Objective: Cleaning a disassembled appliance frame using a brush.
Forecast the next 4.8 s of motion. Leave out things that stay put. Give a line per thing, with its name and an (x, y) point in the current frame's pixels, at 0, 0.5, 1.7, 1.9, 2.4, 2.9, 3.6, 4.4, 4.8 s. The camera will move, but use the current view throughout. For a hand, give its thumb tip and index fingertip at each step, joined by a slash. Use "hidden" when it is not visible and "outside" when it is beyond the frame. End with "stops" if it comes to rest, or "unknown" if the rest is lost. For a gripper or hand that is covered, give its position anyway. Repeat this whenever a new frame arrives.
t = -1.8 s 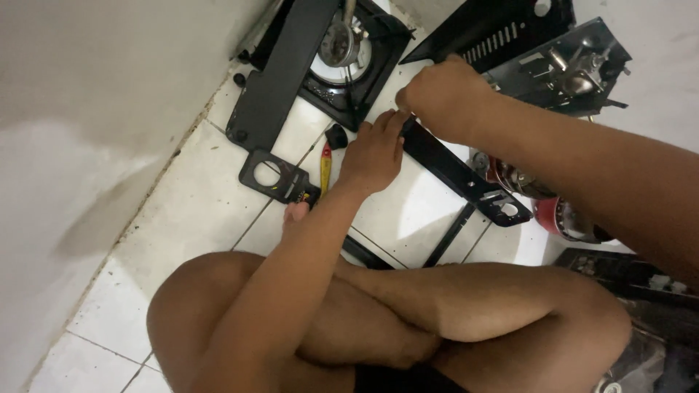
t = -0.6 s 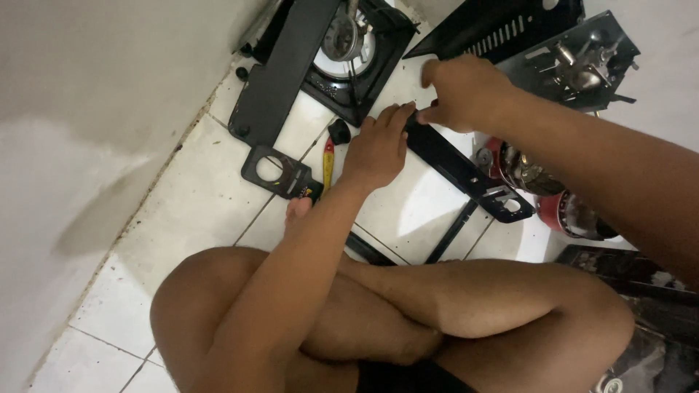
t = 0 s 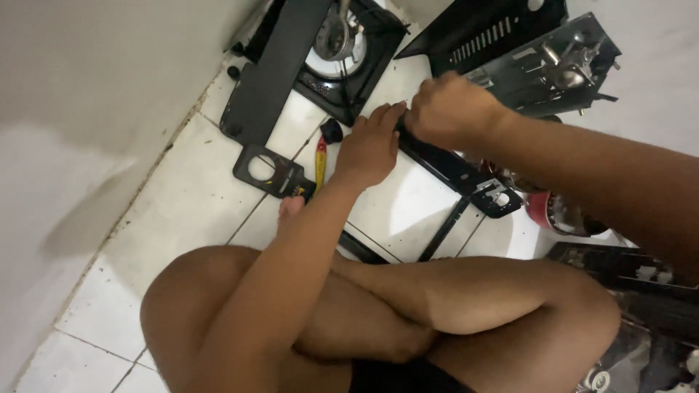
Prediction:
long black panel with knob hole: (457, 167) (448, 172) (439, 191) (439, 190) (438, 189) (432, 191) (432, 191) (426, 168) (428, 166)
black-handled screwdriver: hidden hidden (422, 128) (425, 124) (426, 115) (425, 125) (432, 135) (442, 144) (446, 169)
left hand: (396, 132)/(402, 107) (392, 135)/(401, 102) (392, 125)/(400, 99) (393, 125)/(401, 99) (394, 126)/(401, 101) (396, 127)/(411, 99) (426, 106)/(414, 107) (319, 74)/(325, 76) (313, 73)/(314, 72)
right hand: (426, 112)/(432, 116) (436, 107)/(434, 102) (412, 102)/(406, 116) (414, 99)/(410, 113) (407, 99)/(412, 111) (418, 97)/(411, 110) (430, 102)/(422, 119) (436, 130)/(420, 121) (439, 189)/(446, 167)

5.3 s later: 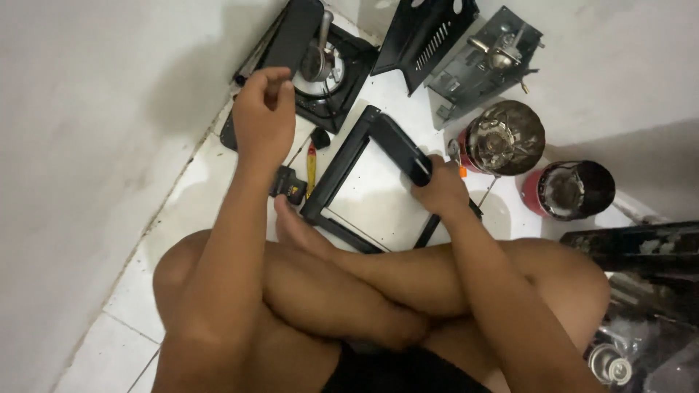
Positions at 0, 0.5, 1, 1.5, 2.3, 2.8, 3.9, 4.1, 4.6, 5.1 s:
black rectangular stove frame: (371, 188) (371, 188) (371, 188) (400, 186) (416, 178) (414, 180) (388, 159) (376, 155) (365, 149) (348, 176)
long black panel with knob hole: (415, 164) (462, 165) (507, 238) (422, 220) (387, 215) (384, 215) (399, 203) (397, 203) (398, 202) (411, 206)
black-handled screwdriver: (424, 169) (461, 183) (516, 249) (431, 207) (391, 199) (389, 200) (411, 193) (408, 193) (407, 193) (417, 188)
left hand: (287, 90)/(287, 78) (324, 191)/(325, 174) (320, 207)/(311, 168) (333, 198)/(327, 165) (353, 194)/(345, 165) (350, 198)/(343, 165) (317, 169)/(312, 127) (310, 149)/(305, 116) (317, 140)/(301, 114) (314, 124)/(284, 116)
right hand: (409, 182)/(428, 162) (433, 189)/(478, 150) (500, 243)/(491, 223) (417, 202)/(422, 187) (374, 197)/(379, 185) (371, 198)/(374, 188) (398, 180)/(394, 178) (395, 182)/(394, 180) (395, 180)/(393, 180) (396, 181)/(401, 184)

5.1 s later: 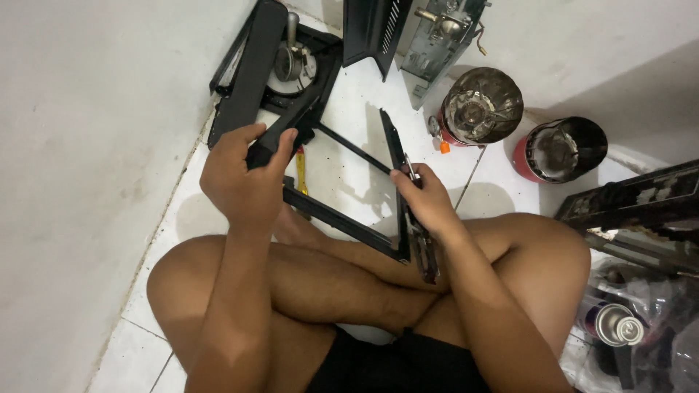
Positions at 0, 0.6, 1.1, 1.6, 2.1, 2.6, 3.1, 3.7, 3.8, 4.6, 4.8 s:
black rectangular stove frame: (333, 175) (342, 197) (354, 186) (362, 166) (341, 141) (326, 118) (334, 109) (337, 106) (334, 108) (341, 99) (341, 99)
long black panel with knob hole: (408, 194) (393, 204) (397, 214) (393, 215) (398, 197) (368, 190) (327, 142) (312, 109) (318, 112) (352, 131) (352, 131)
yellow paintbrush with red tip: (301, 172) (301, 172) (301, 172) (301, 172) (301, 172) (301, 172) (301, 172) (301, 172) (301, 172) (301, 172) (281, 167)
black-handled screwdriver: (414, 176) (404, 184) (400, 185) (403, 182) (405, 179) (410, 168) (394, 137) (381, 138) (380, 140) (381, 156) (380, 155)
left hand: (293, 130)/(262, 128) (309, 142)/(277, 134) (314, 137)/(295, 115) (384, 180)/(316, 124) (328, 145)/(313, 114) (319, 127)/(308, 94) (326, 126)/(314, 95) (331, 117)/(324, 90) (331, 116)/(324, 90) (307, 156)/(291, 142) (307, 159)/(292, 146)
right hand: (392, 173)/(400, 175) (383, 179)/(394, 181) (378, 183)/(387, 183) (383, 178)/(390, 180) (386, 176)/(392, 180) (378, 179)/(405, 172) (364, 151)/(393, 142) (362, 142)/(388, 147) (364, 144)/(390, 150) (379, 170)/(390, 153) (376, 171)/(388, 154)

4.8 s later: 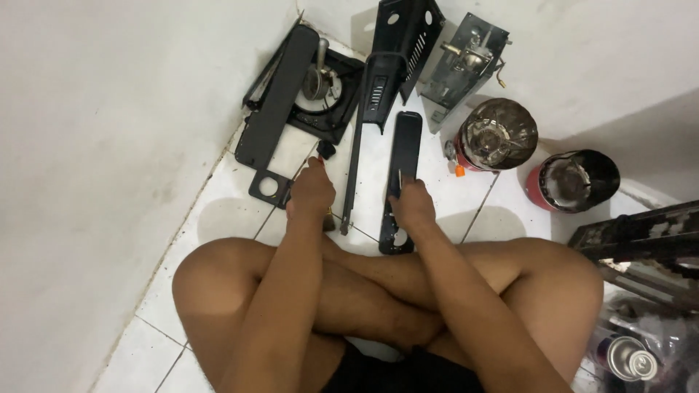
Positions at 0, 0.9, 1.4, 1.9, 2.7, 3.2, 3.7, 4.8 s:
black rectangular stove frame: (365, 131) (365, 131) (368, 135) (381, 141) (381, 142) (383, 157) (379, 184) (353, 181)
yellow paintbrush with red tip: (325, 196) (433, 220) (466, 217) (447, 179) (437, 183) (483, 169) (478, 180) (397, 192)
left hand: (328, 182)/(314, 168) (419, 230)/(422, 174) (361, 166)/(363, 150) (353, 163)/(392, 167) (353, 157)/(389, 163) (329, 176)/(371, 193) (276, 151)/(360, 163) (361, 154)/(365, 160)
right hand: (395, 199)/(407, 182) (403, 245)/(401, 233) (411, 207)/(412, 200) (422, 176)/(413, 158) (405, 195)/(388, 187) (444, 157)/(490, 150) (451, 157)/(470, 156) (381, 195)/(381, 206)

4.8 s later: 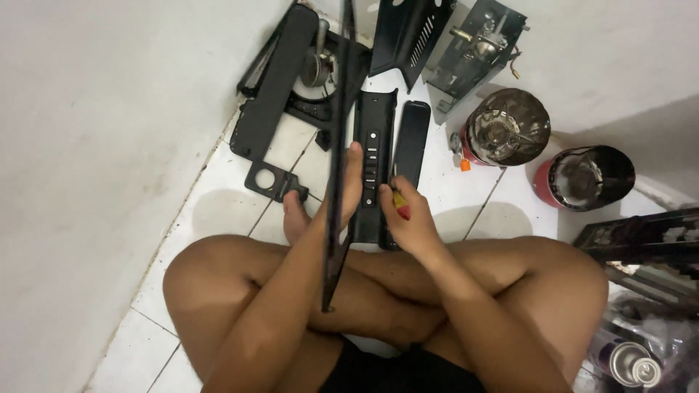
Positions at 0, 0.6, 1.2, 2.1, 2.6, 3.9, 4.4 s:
black rectangular stove frame: (355, 169) (369, 142) (425, 171) (418, 160) (433, 191) (427, 165) (430, 169)
yellow paintbrush with red tip: (401, 203) (439, 183) (423, 185) (413, 196) (428, 182) (407, 194) (392, 203)
left hand: (363, 142)/(367, 148) (353, 134)/(365, 140) (386, 159)/(384, 159) (374, 153)/(370, 157) (388, 162)/(382, 164) (370, 153)/(363, 158) (365, 152)/(360, 154)
right hand: (383, 186)/(382, 197) (423, 165)/(427, 161) (399, 181)/(394, 179) (388, 193)/(387, 185) (399, 184)/(399, 178) (382, 197)/(381, 190) (368, 208)/(364, 204)

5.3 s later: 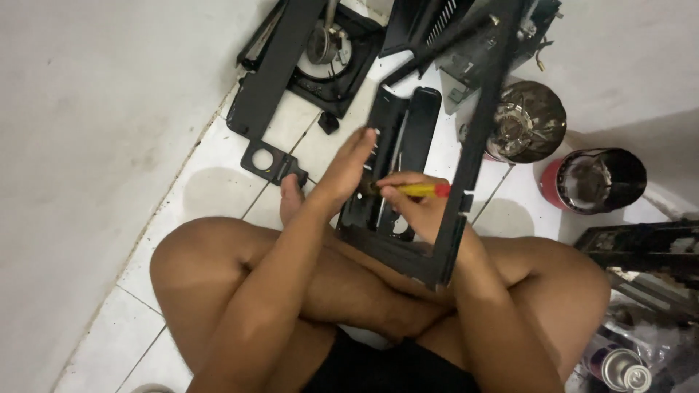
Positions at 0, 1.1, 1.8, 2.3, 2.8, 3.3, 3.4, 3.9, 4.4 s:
black rectangular stove frame: (426, 153) (414, 118) (475, 200) (482, 217) (459, 167) (448, 153) (446, 158) (361, 173) (404, 162)
yellow paintbrush with red tip: (410, 190) (405, 194) (434, 173) (455, 165) (526, 143) (552, 189) (552, 204) (501, 219) (553, 199)
left hand: (369, 125)/(363, 130) (321, 111)/(315, 99) (388, 136)/(384, 128) (402, 154)/(393, 142) (362, 119)/(348, 109) (352, 120)/(348, 107) (352, 122)/(345, 107) (243, 105)/(314, 82) (287, 105)/(299, 76)
right hand: (383, 190)/(380, 185) (378, 184)/(379, 176) (404, 157)/(404, 152) (420, 156)/(416, 153) (562, 155)/(534, 141) (540, 182)/(525, 151) (528, 196)/(517, 169) (467, 217)/(454, 222) (522, 186)/(514, 202)

